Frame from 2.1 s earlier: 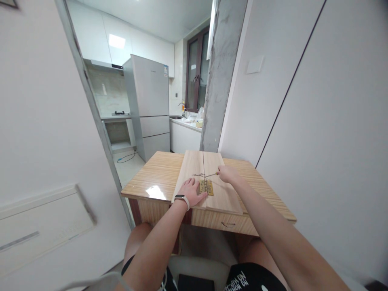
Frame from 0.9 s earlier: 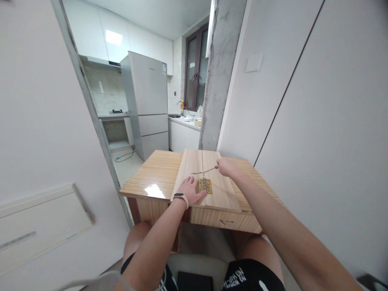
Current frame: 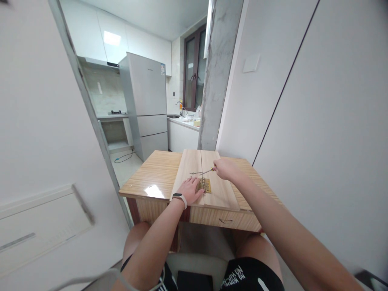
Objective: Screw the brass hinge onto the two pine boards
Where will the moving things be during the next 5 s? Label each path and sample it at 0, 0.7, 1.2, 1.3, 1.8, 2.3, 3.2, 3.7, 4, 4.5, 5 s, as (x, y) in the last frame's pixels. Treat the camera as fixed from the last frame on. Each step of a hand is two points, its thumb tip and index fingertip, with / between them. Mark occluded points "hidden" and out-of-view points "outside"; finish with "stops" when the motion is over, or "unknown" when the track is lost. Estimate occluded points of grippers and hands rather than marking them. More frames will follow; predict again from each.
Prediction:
yellow and black screwdriver: (212, 169) (214, 173) (218, 179) (218, 181) (223, 194) (215, 202) (215, 201) (216, 199) (222, 190) (228, 177) (221, 166)
small screw: hidden hidden hidden hidden hidden hidden (200, 179) (202, 180) (205, 183) (203, 178) (210, 179)
left hand: (204, 190)/(202, 180) (189, 183)/(191, 181) (187, 184)/(189, 181) (187, 183)/(189, 180) (187, 185)/(186, 184) (195, 176)/(193, 179) (203, 176)/(200, 180) (203, 179)/(198, 180) (205, 179)/(202, 179) (205, 179)/(201, 177) (211, 191)/(206, 179)
right hand: (214, 169)/(216, 169) (216, 172)/(218, 174) (220, 178)/(222, 180) (221, 181)/(223, 184) (226, 196)/(224, 198) (219, 204)/(217, 206) (217, 204)/(216, 203) (218, 201)/(218, 202) (227, 192)/(228, 191) (232, 174)/(232, 175) (221, 160)/(223, 163)

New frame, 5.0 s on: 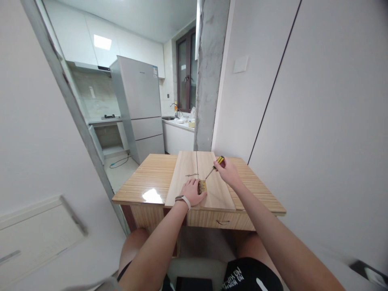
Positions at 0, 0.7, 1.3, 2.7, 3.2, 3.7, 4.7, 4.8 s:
yellow and black screwdriver: (215, 167) (210, 168) (209, 169) (205, 168) (206, 170) stops
right hand: (214, 162)/(217, 164) (209, 164)/(212, 167) (208, 165)/(211, 167) (207, 164)/(202, 165) (205, 166)/(206, 165) stops

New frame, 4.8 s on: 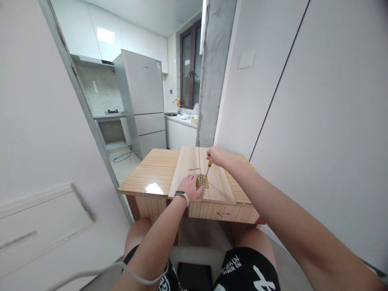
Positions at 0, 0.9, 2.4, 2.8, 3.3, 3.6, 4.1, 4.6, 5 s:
right hand: (207, 158)/(209, 159) (208, 159)/(211, 160) (210, 166)/(207, 164) (208, 165)/(211, 164) (212, 169)/(209, 167) (208, 166)/(206, 166) (205, 168)/(207, 164) (211, 164)/(208, 163) (211, 164)/(209, 163)

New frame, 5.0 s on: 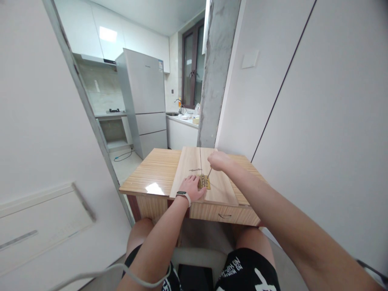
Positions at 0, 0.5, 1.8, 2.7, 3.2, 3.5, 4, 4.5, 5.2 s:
right hand: (213, 165)/(212, 163) (217, 167)/(213, 165) (218, 169)/(213, 167) (217, 168)/(212, 166) (214, 168)/(215, 165) (220, 169)/(214, 166) (217, 166)/(213, 166) (217, 171)/(213, 167) (216, 165)/(213, 166)

